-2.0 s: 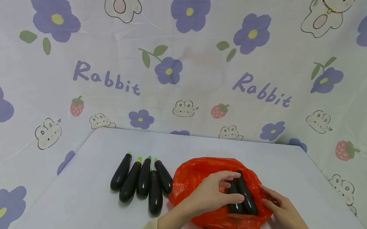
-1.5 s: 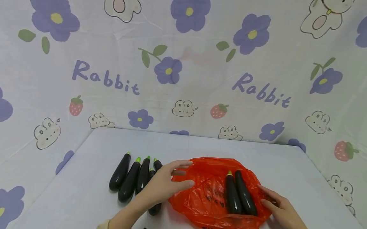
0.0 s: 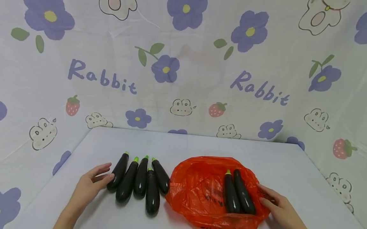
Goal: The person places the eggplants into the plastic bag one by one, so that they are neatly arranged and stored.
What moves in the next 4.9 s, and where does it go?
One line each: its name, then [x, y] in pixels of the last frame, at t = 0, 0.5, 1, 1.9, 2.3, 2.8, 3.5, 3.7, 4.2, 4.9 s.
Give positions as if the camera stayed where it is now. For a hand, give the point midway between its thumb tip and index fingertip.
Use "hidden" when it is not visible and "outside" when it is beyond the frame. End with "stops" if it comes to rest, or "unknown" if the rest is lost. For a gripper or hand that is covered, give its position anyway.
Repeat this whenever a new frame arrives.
dark purple eggplant: [118, 172] [118, 171] [118, 170] [118, 171] [117, 171] [117, 171] [114, 168] [114, 168] [114, 168] [111, 165]

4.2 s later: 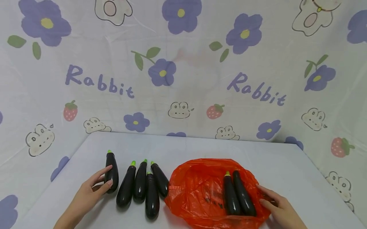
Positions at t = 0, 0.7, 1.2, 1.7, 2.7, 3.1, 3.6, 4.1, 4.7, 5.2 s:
dark purple eggplant: [112, 172] [109, 169] [111, 168] [114, 168] [124, 166] [133, 165] [152, 167] [168, 168] [186, 171] [197, 179]
left hand: [123, 167] [121, 165] [121, 164] [124, 164] [134, 165] [143, 164] [158, 165] [174, 167] [190, 170] [201, 176]

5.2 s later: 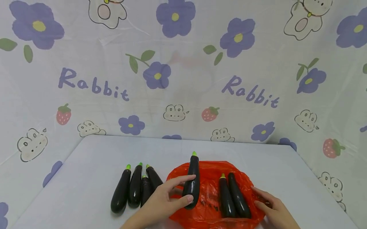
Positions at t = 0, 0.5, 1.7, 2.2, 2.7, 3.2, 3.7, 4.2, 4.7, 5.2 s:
dark purple eggplant: [192, 181] [202, 189] [213, 200] [214, 198] [212, 194] [213, 197] stops
left hand: [196, 179] [204, 184] [216, 196] [218, 193] [216, 190] [217, 193] stops

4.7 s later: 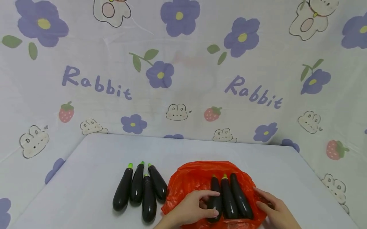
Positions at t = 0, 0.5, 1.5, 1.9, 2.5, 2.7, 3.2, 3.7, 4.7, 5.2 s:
left hand: [218, 195] [218, 195] [218, 195] [218, 195] [218, 193] [217, 191] [219, 190] [219, 192] [125, 172] [127, 175]

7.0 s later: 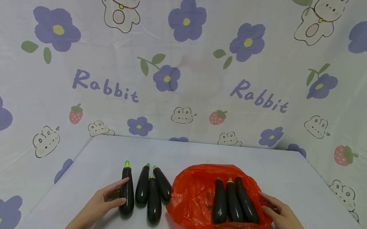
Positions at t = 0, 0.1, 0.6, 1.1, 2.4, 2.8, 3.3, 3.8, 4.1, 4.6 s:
dark purple eggplant: [127, 189] [127, 189] [126, 189] [126, 189] [124, 185] [125, 185] [127, 186] [128, 187] [136, 189] [158, 186]
left hand: [136, 180] [137, 180] [136, 181] [136, 181] [133, 177] [134, 177] [135, 178] [137, 178] [144, 181] [163, 176]

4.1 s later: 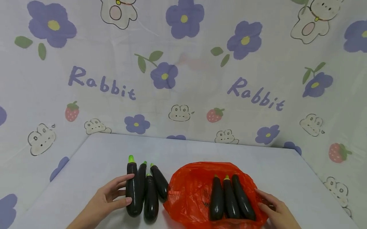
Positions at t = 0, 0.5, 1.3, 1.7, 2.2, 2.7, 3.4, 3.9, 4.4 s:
dark purple eggplant: [133, 187] [155, 183] [197, 188] [202, 192] [203, 199] stops
left hand: [141, 179] [161, 174] [202, 181] [208, 187] [209, 194] stops

